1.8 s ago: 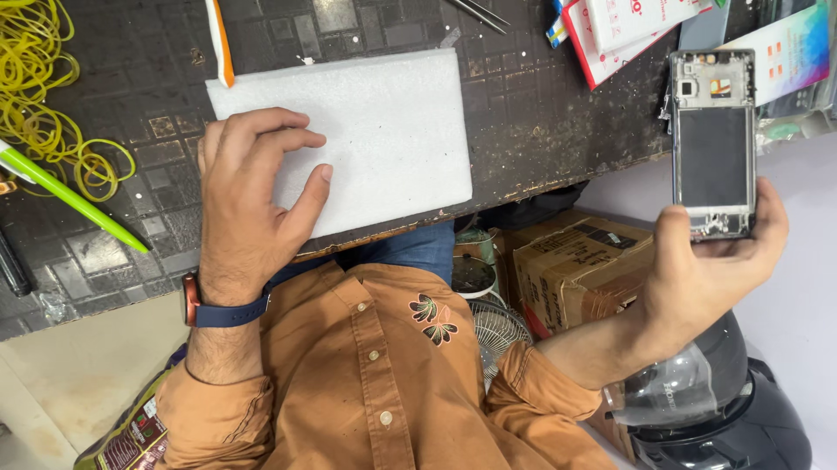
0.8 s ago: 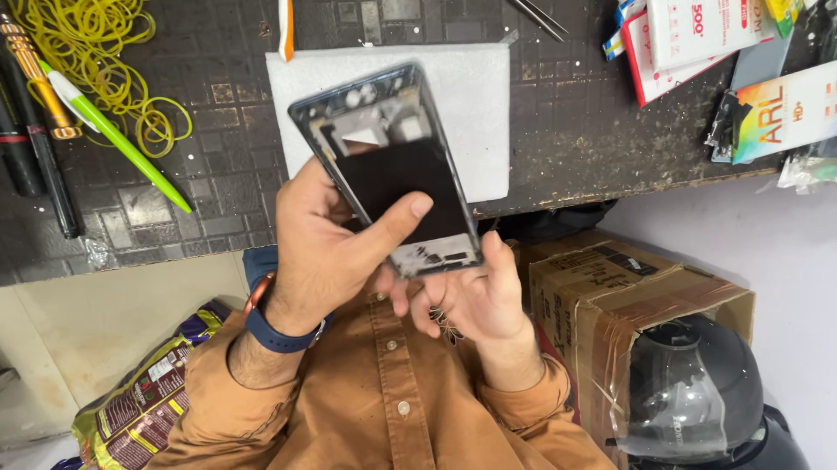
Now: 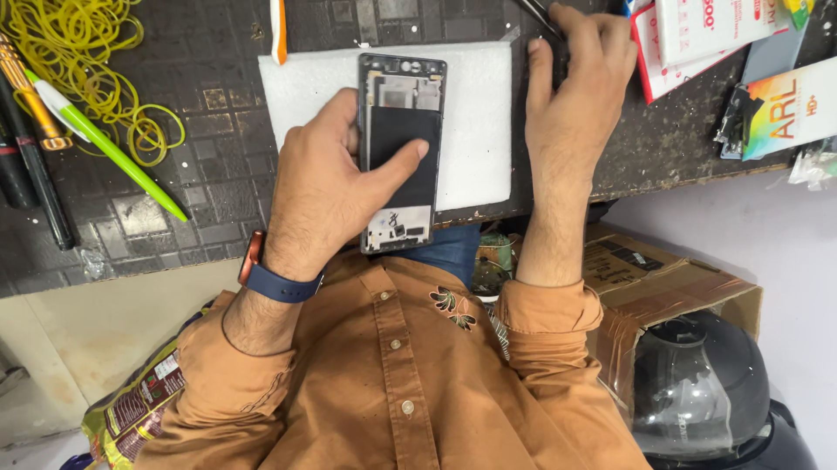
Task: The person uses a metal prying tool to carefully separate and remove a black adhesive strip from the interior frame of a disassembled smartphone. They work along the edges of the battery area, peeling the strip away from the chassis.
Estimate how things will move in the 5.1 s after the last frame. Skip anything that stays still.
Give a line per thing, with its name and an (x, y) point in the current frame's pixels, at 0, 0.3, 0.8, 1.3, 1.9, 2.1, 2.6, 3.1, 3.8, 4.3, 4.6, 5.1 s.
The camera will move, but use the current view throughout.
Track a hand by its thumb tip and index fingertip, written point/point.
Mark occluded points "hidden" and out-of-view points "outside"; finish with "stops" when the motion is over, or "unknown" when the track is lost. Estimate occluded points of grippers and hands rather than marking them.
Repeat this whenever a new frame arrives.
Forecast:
smartphone chassis frame: (400, 151) (398, 141) (397, 129) (386, 111) (379, 111) (374, 108) (370, 109) (372, 108) (371, 107) (374, 115) (374, 115) (376, 122)
metal tweezers: (536, 13) (537, 11) outside (573, 113) (503, 139) (478, 151) (451, 165) (455, 165) (440, 168) stops
left hand: (418, 144)/(383, 123) (420, 114)/(376, 111) (418, 97)/(363, 66) (404, 84)/(344, 34) (394, 92)/(349, 20) (389, 90)/(348, 25) (386, 92)/(352, 23) (387, 91)/(358, 26) (388, 91)/(358, 26) (387, 99)/(360, 37) stops
right hand: (540, 45)/(556, 15) (521, 14)/outside (553, 14)/outside (515, 96)/(522, 83) (456, 112)/(469, 104) (440, 115)/(452, 107) (423, 119)/(430, 129) (425, 118)/(434, 125) (418, 121)/(420, 126) (420, 128)/(426, 137) stops

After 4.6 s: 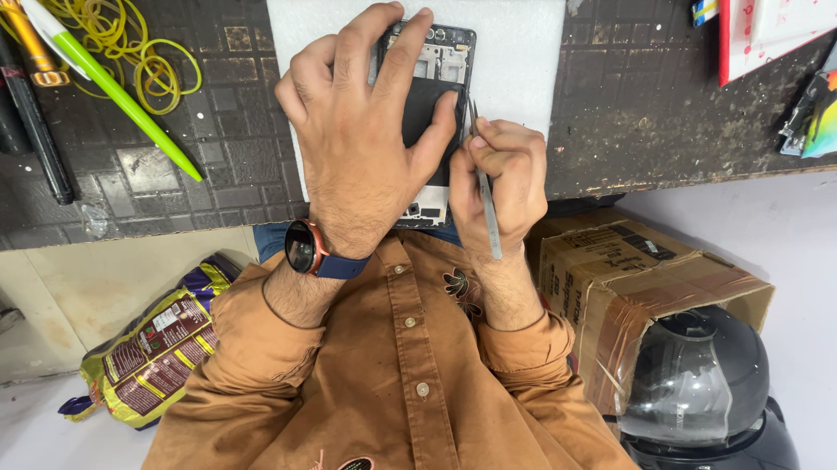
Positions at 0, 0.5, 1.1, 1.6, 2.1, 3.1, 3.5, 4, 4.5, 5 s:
smartphone chassis frame: (421, 123) (423, 131) (435, 136) (432, 130) (427, 142) (413, 154) (416, 149) (409, 143) stops
metal tweezers: (484, 180) (482, 182) (494, 188) (490, 184) (484, 196) (470, 195) (471, 200) (500, 181) (472, 204) (464, 215)
left hand: (441, 101)/(416, 27) (444, 107)/(421, 34) (457, 112)/(433, 39) (455, 107)/(431, 28) (450, 117)/(425, 43) (438, 129)/(411, 58) (436, 126)/(412, 55) (434, 118)/(406, 44) (430, 117)/(397, 43) (431, 121)/(399, 50)
right hand: (471, 135)/(480, 150) (469, 139)/(477, 153) (479, 142)/(488, 159) (480, 139)/(483, 155) (475, 153)/(477, 165) (459, 146)/(462, 164) (464, 155)/(468, 169) (475, 145)/(494, 148) (454, 156)/(463, 174) (451, 167)/(457, 180)

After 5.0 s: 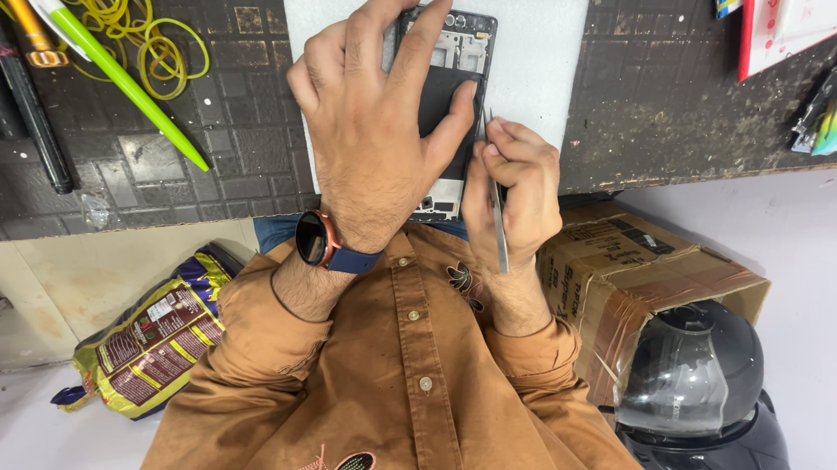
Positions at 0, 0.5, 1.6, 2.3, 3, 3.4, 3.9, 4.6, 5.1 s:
smartphone chassis frame: (438, 112) (439, 114) (442, 111) (442, 117) (437, 107) (433, 110) (432, 112) (424, 120) (422, 121)
metal tweezers: (496, 192) (496, 190) (492, 191) (490, 200) (491, 183) (487, 185) (486, 184) (478, 192) (473, 188)
left hand: (464, 86)/outside (467, 85)/outside (469, 84)/(441, 9) (470, 88)/(442, 10) (463, 82)/outside (460, 82)/(432, 2) (460, 82)/(430, 2) (450, 91)/(422, 10) (448, 93)/(418, 12)
right hand: (481, 140)/(490, 153) (483, 141)/(490, 153) (481, 137)/(485, 151) (479, 147)/(481, 162) (477, 128)/(486, 148) (474, 129)/(482, 153) (476, 131)/(481, 151) (468, 143)/(473, 160) (467, 136)/(469, 155)

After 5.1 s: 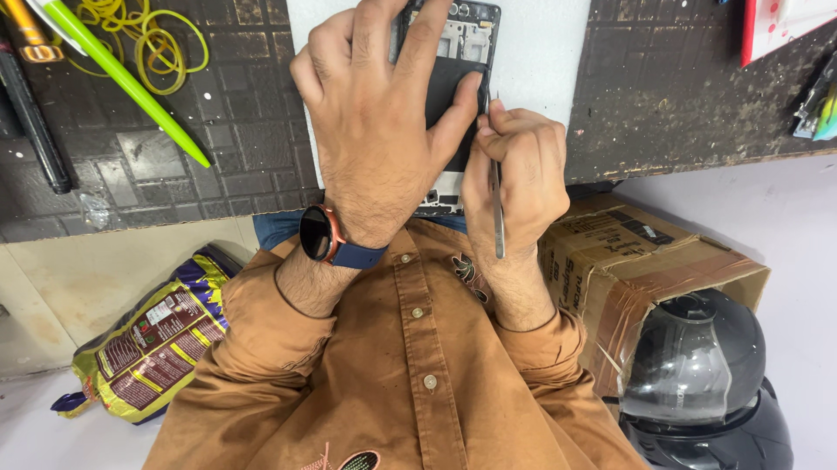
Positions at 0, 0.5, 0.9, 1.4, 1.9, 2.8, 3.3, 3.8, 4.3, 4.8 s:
smartphone chassis frame: (442, 106) (439, 111) (438, 106) (442, 112) (452, 106) (450, 103) (448, 99) (443, 101) (441, 103) (449, 88)
metal tweezers: (494, 175) (494, 183) (494, 183) (503, 169) (516, 164) (520, 136) (518, 144) (520, 116) (521, 110) (625, 99)
right hand: (487, 122)/(490, 141) (483, 127)/(488, 144) (483, 127)/(488, 147) (489, 118)/(493, 135) (501, 107)/(508, 126) (498, 80)/(506, 102) (500, 83)/(508, 105) (497, 54)/(505, 80) (500, 45)/(505, 70) (541, 53)/(583, 39)

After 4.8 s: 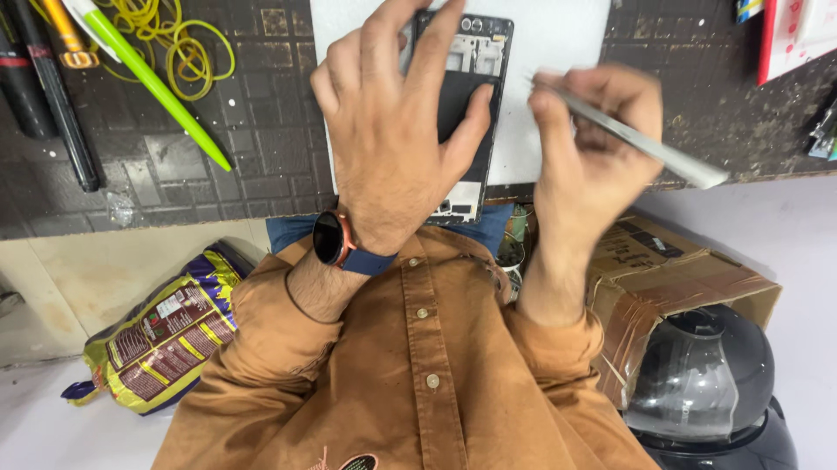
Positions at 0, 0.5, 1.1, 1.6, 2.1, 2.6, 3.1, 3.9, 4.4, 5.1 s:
smartphone chassis frame: (454, 115) (483, 129) (563, 218) (518, 225) (516, 223) (492, 161) (482, 148) (480, 147) (476, 149) (471, 153)
metal tweezers: (625, 132) (582, 208) (695, 246) (711, 220) (740, 277) (601, 237) (586, 228) (563, 228) (566, 225) (546, 223)
left hand: (484, 91)/outside (497, 92)/(461, 26) (565, 205)/(528, 125) (558, 265)/(428, 81) (576, 285)/(553, 193) (552, 192)/(515, 118) (545, 177)/(504, 107) (542, 170)/(502, 103) (536, 176)/(495, 105) (530, 174)/(491, 110)
right hand: (544, 84)/(585, 72) (545, 225)/(526, 214) (673, 271)/(628, 260) (674, 285)/(610, 260) (678, 261)/(650, 223) (567, 193)/(594, 198) (550, 186)/(576, 193) (543, 178)/(561, 188) (542, 181)/(561, 191) (535, 175)/(547, 187)

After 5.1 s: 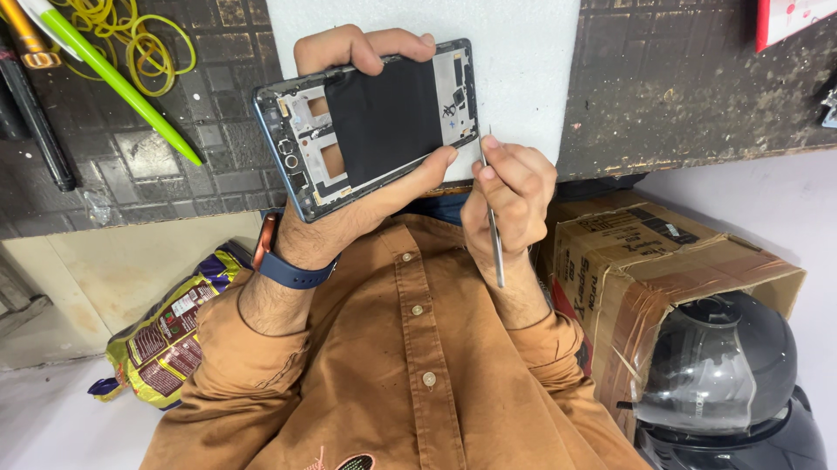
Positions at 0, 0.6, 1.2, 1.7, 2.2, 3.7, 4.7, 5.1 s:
smartphone chassis frame: (370, 128) (362, 141) (367, 163) (364, 151) (351, 152) (382, 173) (395, 173) (399, 174)
metal tweezers: (490, 206) (524, 171) (464, 147) (608, 124) (587, 144) (504, 126) (497, 138) (557, 129)
left hand: (451, 150)/(374, 76) (452, 168)/(362, 95) (449, 191)/(369, 122) (450, 178)/(363, 107) (451, 197)/(348, 104) (454, 196)/(385, 130) (468, 194)/(398, 131) (476, 199)/(404, 134)
right hand: (479, 155)/(485, 166) (500, 145)/(509, 135) (476, 154)/(483, 139) (554, 130)/(537, 150) (544, 147)/(548, 137) (482, 134)/(494, 135) (490, 139)/(505, 129) (540, 129)/(535, 135)

